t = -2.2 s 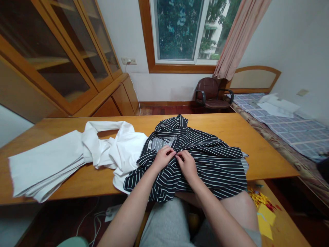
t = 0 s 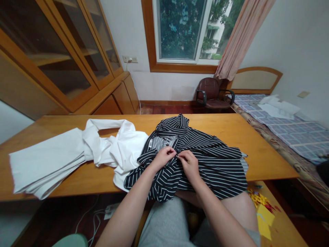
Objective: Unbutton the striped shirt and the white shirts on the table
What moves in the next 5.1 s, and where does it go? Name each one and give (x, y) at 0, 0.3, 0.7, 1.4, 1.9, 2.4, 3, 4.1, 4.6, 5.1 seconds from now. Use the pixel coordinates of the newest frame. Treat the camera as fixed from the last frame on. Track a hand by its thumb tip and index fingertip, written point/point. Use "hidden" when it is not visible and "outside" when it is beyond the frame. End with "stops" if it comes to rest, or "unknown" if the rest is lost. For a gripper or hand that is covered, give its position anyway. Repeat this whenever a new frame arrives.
black and white striped shirt: (188, 146) (188, 146) (185, 145) (173, 159) (173, 154) (184, 161) (180, 162) (175, 163) stops
left hand: (176, 153)/(175, 155) (175, 151)/(174, 153) (169, 143)/(167, 145) (155, 127)/(156, 128) (162, 137)/(163, 135) (182, 155)/(183, 154) (179, 151)/(179, 155) (176, 151)/(176, 153) (175, 150)/(174, 153) (176, 152)/(177, 154)
right hand: (179, 156)/(178, 158) (180, 156)/(178, 158) (178, 158)/(177, 159) (179, 154)/(181, 146) (203, 137)/(200, 138) (204, 152)/(196, 153) (196, 153)/(192, 152) (180, 154)/(177, 154) (179, 155)/(175, 155) (181, 154)/(178, 153)

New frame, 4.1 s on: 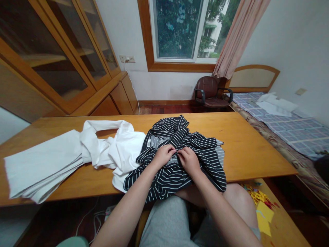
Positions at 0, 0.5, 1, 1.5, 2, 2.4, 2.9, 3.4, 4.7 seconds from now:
left hand: (175, 150)/(175, 153) (175, 150)/(174, 153) (176, 152)/(177, 154) (177, 155)/(176, 153) (173, 147)/(171, 147) (167, 143)/(165, 143) (166, 144)/(166, 143) (163, 144)/(168, 142) (177, 150)/(177, 152)
right hand: (179, 154)/(176, 153) (179, 155)/(175, 155) (181, 153)/(178, 153) (181, 153)/(179, 153) (183, 153)/(182, 154) (182, 154)/(179, 156) (184, 149)/(184, 146) (183, 151)/(181, 150) (179, 151)/(178, 152)

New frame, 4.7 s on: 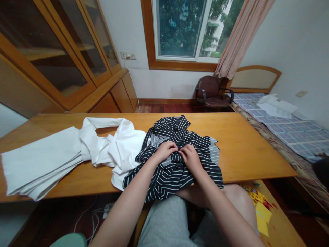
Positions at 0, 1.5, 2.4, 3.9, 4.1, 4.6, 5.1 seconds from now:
left hand: (178, 149)/(177, 151) (178, 150)/(178, 152) (168, 139)/(168, 141) (172, 144)/(173, 146) stops
right hand: (180, 151)/(179, 152) (180, 153)/(179, 154) (184, 147)/(184, 144) (177, 148)/(174, 148) stops

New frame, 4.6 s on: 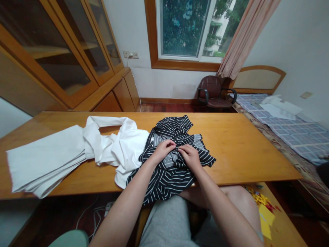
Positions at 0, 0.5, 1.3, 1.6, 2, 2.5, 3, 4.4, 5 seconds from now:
black and white striped shirt: (172, 161) (172, 161) (173, 158) (174, 159) (174, 162) (172, 159) (167, 158) (172, 152) (109, 146)
white long-sleeved shirt: (122, 147) (122, 147) (122, 147) (122, 147) (122, 147) (122, 147) (122, 147) (122, 147) (131, 154)
left hand: (176, 146)/(176, 146) (176, 147)/(177, 148) (163, 139)/(163, 138) (153, 135)/(152, 134) (175, 147)/(176, 146) (152, 158)/(151, 150) (148, 158)/(153, 156) unknown
right hand: (180, 149)/(177, 150) (179, 149)/(177, 150) (193, 149)/(193, 154) (190, 155)/(196, 163) (186, 151)/(186, 136) (216, 133)/(214, 127) (167, 172)/(167, 147) (184, 140)/(180, 135) (137, 178)/(136, 155)

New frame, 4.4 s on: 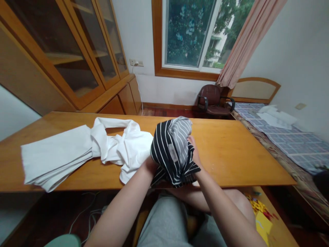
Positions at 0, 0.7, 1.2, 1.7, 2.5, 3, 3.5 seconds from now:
black and white striped shirt: (174, 151) (115, 144) (84, 140) (97, 138) (94, 146) (82, 144) (92, 144)
white long-sleeved shirt: (129, 146) (135, 153) (141, 153) (178, 139) (213, 134) (211, 142) (194, 144)
right hand: (184, 142)/(181, 137) (140, 176)/(140, 155) (154, 159)/(151, 157) (205, 135)/(202, 136) (247, 124)/(247, 121) (255, 137)/(258, 133) (228, 146)/(242, 141)

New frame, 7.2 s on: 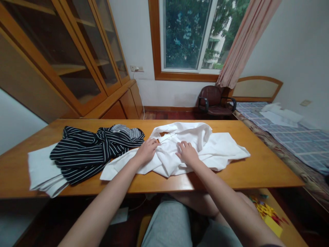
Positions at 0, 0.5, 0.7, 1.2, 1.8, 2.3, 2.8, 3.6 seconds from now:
white long-sleeved shirt: (177, 150) (177, 157) (176, 158) (173, 158) (173, 158) (172, 159) stops
left hand: (154, 148)/(161, 146) (166, 149)/(166, 144) (165, 150)/(166, 146) (159, 152)/(164, 148) (168, 148)/(169, 148) (166, 148)/(168, 148) (164, 149)/(168, 149) (167, 150)/(167, 152)
right hand: (177, 153)/(178, 144) (175, 155)/(177, 157) (173, 152)/(174, 150) (173, 151)/(171, 151) (173, 146)/(172, 147) (171, 151)/(171, 152) (175, 153)/(173, 153) (171, 154)/(171, 157)

